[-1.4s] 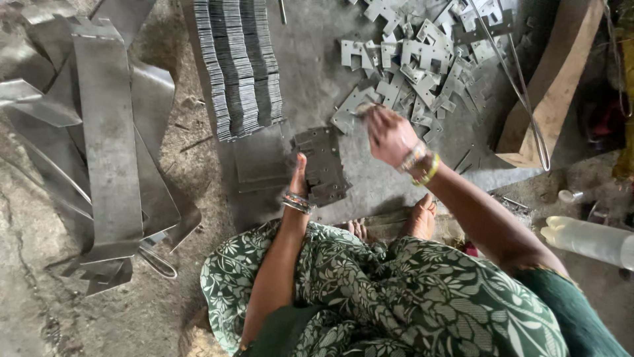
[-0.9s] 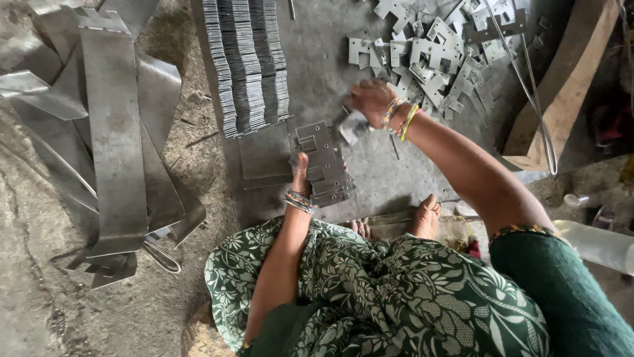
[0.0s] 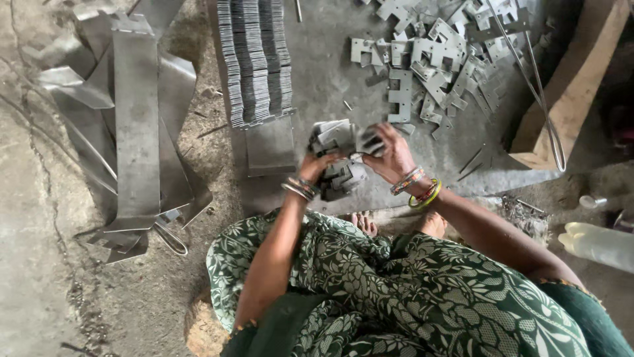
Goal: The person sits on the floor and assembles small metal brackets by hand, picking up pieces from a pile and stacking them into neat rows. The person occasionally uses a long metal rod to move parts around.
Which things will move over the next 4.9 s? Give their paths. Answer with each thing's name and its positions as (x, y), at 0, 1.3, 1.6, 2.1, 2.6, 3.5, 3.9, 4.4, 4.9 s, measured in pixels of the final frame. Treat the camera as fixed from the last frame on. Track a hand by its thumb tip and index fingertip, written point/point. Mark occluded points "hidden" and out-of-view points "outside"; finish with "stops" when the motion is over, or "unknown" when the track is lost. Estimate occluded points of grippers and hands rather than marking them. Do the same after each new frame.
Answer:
thick bundle of notched metal plates: (337, 159) (375, 170) (373, 172) (353, 157) (260, 146) (261, 135) hidden hidden hidden
long bent metal rod: (539, 96) (539, 96) (539, 96) (539, 96) (539, 96) (539, 96) (539, 96) (531, 100) (504, 108)
left hand: (341, 152)/(340, 142) (359, 145)/(354, 124) (357, 187)/(362, 141) (327, 165)/(341, 129) (232, 168)/(211, 119) (257, 152)/(220, 107) (253, 151)/(221, 128) (299, 143)/(291, 148) (315, 152)/(311, 152)
right hand: (365, 164)/(365, 141) (381, 189)/(403, 146) (384, 190)/(383, 155) (356, 172)/(355, 136) (287, 160)/(267, 129) (277, 154)/(300, 98) (380, 130)/(392, 107) (527, 118)/(549, 100) (512, 137)/(529, 124)

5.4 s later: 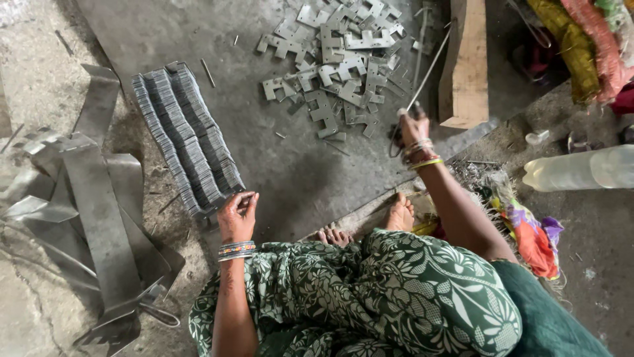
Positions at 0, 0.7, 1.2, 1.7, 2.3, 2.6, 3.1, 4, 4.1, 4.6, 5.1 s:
long bent metal rod: (421, 81) (427, 33) (378, 123) (378, 51) (376, 109) (333, 95) (388, 124) (429, 88) (434, 91) (433, 99) (433, 99)
left hand: (256, 194)/(253, 193) (260, 189)/(256, 188) (267, 186)/(263, 185) (257, 189)/(255, 189) (267, 189)/(263, 188) (260, 191)/(257, 190) (271, 194)/(267, 191) (271, 205)/(267, 203) (271, 203)/(266, 202) (284, 202)/(282, 202) (293, 174)/(322, 179)
right hand: (402, 118)/(416, 107) (408, 55)/(411, 54) (374, 153)/(385, 130) (374, 86)/(381, 68) (379, 150)/(385, 127) (366, 145)/(368, 128) (398, 165)/(405, 147) (420, 153)/(434, 127) (406, 161)/(416, 132) (334, 203)/(336, 173) (348, 144)/(336, 128)

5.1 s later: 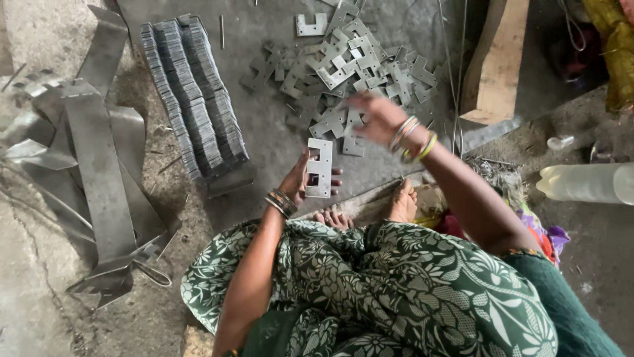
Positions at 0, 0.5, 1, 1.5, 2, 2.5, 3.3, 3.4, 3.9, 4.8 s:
small stack of notched metal plates: (319, 169) (322, 143) (327, 139) (315, 143) (313, 149) (305, 150) (308, 159) (309, 157) (303, 161) (284, 163)
left hand: (299, 150)/(329, 159) (305, 132)/(323, 131) (301, 120)/(329, 126) (292, 128)/(317, 124) (291, 137)/(311, 131) (285, 139)/(301, 133) (279, 140)/(310, 139) (279, 141)/(307, 141) (268, 145)/(300, 139) (253, 147)/(280, 141)
right hand: (360, 126)/(350, 108) (392, 91)/(403, 70) (365, 93)/(361, 69) (364, 61)/(379, 46) (363, 71)/(375, 53) (356, 97)/(369, 78) (347, 93)/(337, 82) (346, 107)/(332, 95) (352, 178)/(366, 153) (338, 190)/(340, 165)

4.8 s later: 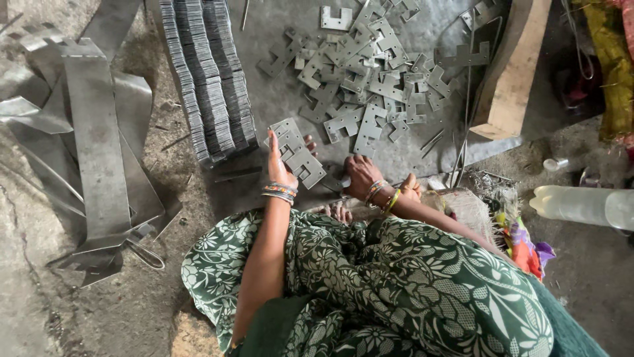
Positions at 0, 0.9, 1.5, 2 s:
small stack of notched metal plates: (297, 154) (310, 154) (309, 155) (314, 157)
left hand: (268, 134)/(295, 131) (284, 131)/(314, 136) (288, 132)/(307, 134) (315, 143)/(314, 138)
right hand: (346, 188)/(351, 163) (377, 133)/(364, 127) (367, 127)/(358, 120) (370, 133)/(359, 113)

